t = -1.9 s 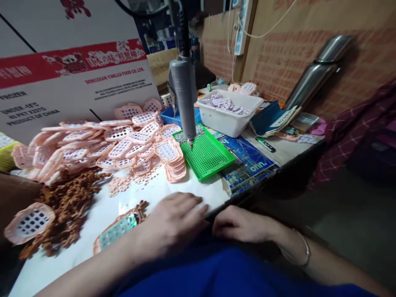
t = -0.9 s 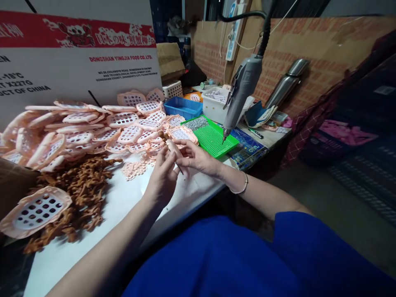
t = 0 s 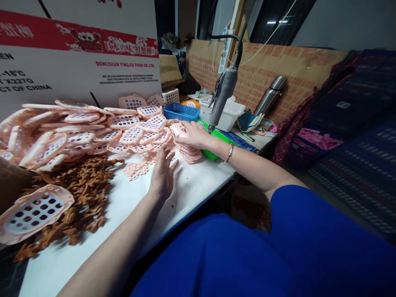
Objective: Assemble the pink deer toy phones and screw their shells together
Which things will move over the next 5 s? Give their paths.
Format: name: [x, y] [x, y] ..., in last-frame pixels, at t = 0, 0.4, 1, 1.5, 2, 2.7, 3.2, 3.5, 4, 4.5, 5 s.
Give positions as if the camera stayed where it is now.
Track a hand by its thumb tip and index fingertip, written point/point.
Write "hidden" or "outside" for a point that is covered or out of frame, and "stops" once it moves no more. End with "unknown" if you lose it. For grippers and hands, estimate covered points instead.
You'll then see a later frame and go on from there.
pink deer toy phone with brown antlers: [179, 131] [177, 131] [171, 141] [172, 161] [175, 165] [172, 169] [172, 175] [173, 181] [163, 178] [168, 176] [181, 182]
left hand: [161, 143]/[169, 145] [167, 145]/[173, 148] [162, 143]/[165, 143] [182, 156]/[174, 154] [166, 158]/[169, 151] [162, 162]/[169, 157] [174, 176]/[165, 165] [171, 178]/[168, 171] [168, 169]/[158, 160] [176, 166]/[170, 163] [190, 182]/[186, 175]
right hand: [175, 141]/[179, 123] [174, 141]/[179, 124] [171, 152]/[170, 128] [174, 177]/[171, 149] [172, 179]/[169, 151] [170, 184]/[167, 155] [175, 168]/[168, 161] [173, 171]/[181, 170] [183, 171]/[182, 172] [189, 169]/[183, 165] [195, 173]/[194, 171]

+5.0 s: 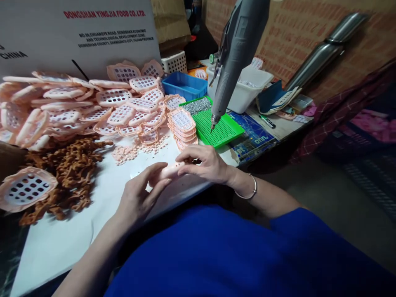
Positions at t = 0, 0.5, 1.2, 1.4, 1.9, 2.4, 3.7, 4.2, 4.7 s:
pink deer toy phone with brown antlers: [170, 172] [172, 174] [166, 167] [174, 164] [202, 170] [203, 170] [201, 170] [203, 172] [204, 172]
grey hanging electric screwdriver: [238, 51] [238, 51] [238, 51] [237, 44] [272, 71] [277, 76] hidden [283, 77] [275, 76]
left hand: [169, 179]/[169, 168] [169, 180]/[171, 176] [160, 158]/[168, 158] [178, 166]/[176, 159] [214, 160]/[206, 160] [212, 155]/[205, 157] [211, 154]/[202, 152] [215, 156]/[204, 154] [214, 158]/[205, 155]

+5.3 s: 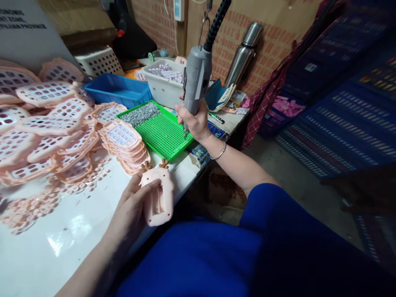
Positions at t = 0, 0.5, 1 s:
grey hanging electric screwdriver: [195, 84] [167, 78] [130, 90]
right hand: [170, 98]/[179, 99] [120, 122]/[124, 93] [71, 152]/[115, 149]

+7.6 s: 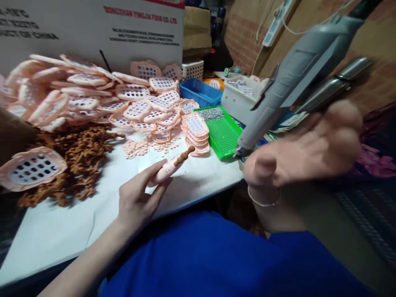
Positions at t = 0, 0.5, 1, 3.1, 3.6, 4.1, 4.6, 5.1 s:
pink deer toy phone with brown antlers: [165, 172] [104, 193] [101, 232] hidden hidden hidden hidden hidden
pink back shell without antlers: hidden hidden hidden hidden hidden [36, 94] [163, 163] [166, 162]
green circuit board: hidden hidden hidden hidden hidden [60, 180] [166, 194] [171, 189]
small round speaker: hidden hidden hidden hidden hidden [127, 176] [190, 187] [194, 179]
left hand: [175, 179]/[165, 164] [103, 197]/[116, 183] unknown
right hand: [249, 157]/[292, 130] [138, 197]/[128, 177] [107, 218]/[100, 208] [157, 190]/[153, 196] [159, 190]/[153, 195] [111, 210]/[104, 146] [176, 177]/[173, 165] [190, 183]/[190, 177]

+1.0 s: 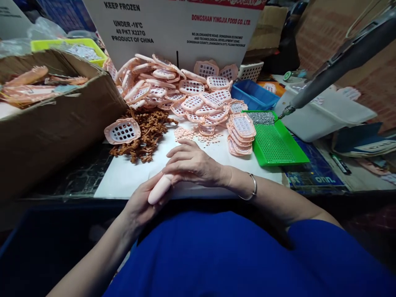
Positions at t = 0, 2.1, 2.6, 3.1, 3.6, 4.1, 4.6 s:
pink back shell without antlers: hidden hidden outside [163, 82] [209, 153] stops
green circuit board: hidden hidden outside [168, 138] [204, 181] [209, 178] [200, 170]
small round speaker: hidden hidden hidden [189, 152] [227, 182] [230, 178] [225, 175]
right hand: [169, 179]/[161, 172] [199, 174]/[194, 179] [201, 174]/[194, 178] [176, 173]/[176, 126] [217, 169]/[214, 158] [226, 179]/[226, 175] [225, 175]/[225, 175]

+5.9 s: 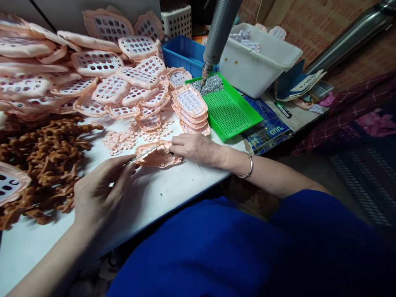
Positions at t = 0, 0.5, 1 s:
green circuit board: [142, 155] [146, 154] [158, 137]
left hand: [135, 164]/[137, 159] [138, 165]/[139, 159] [152, 155]/[133, 127]
right hand: [173, 147]/[172, 151] [167, 149]/[157, 139] [165, 139]/[163, 142]

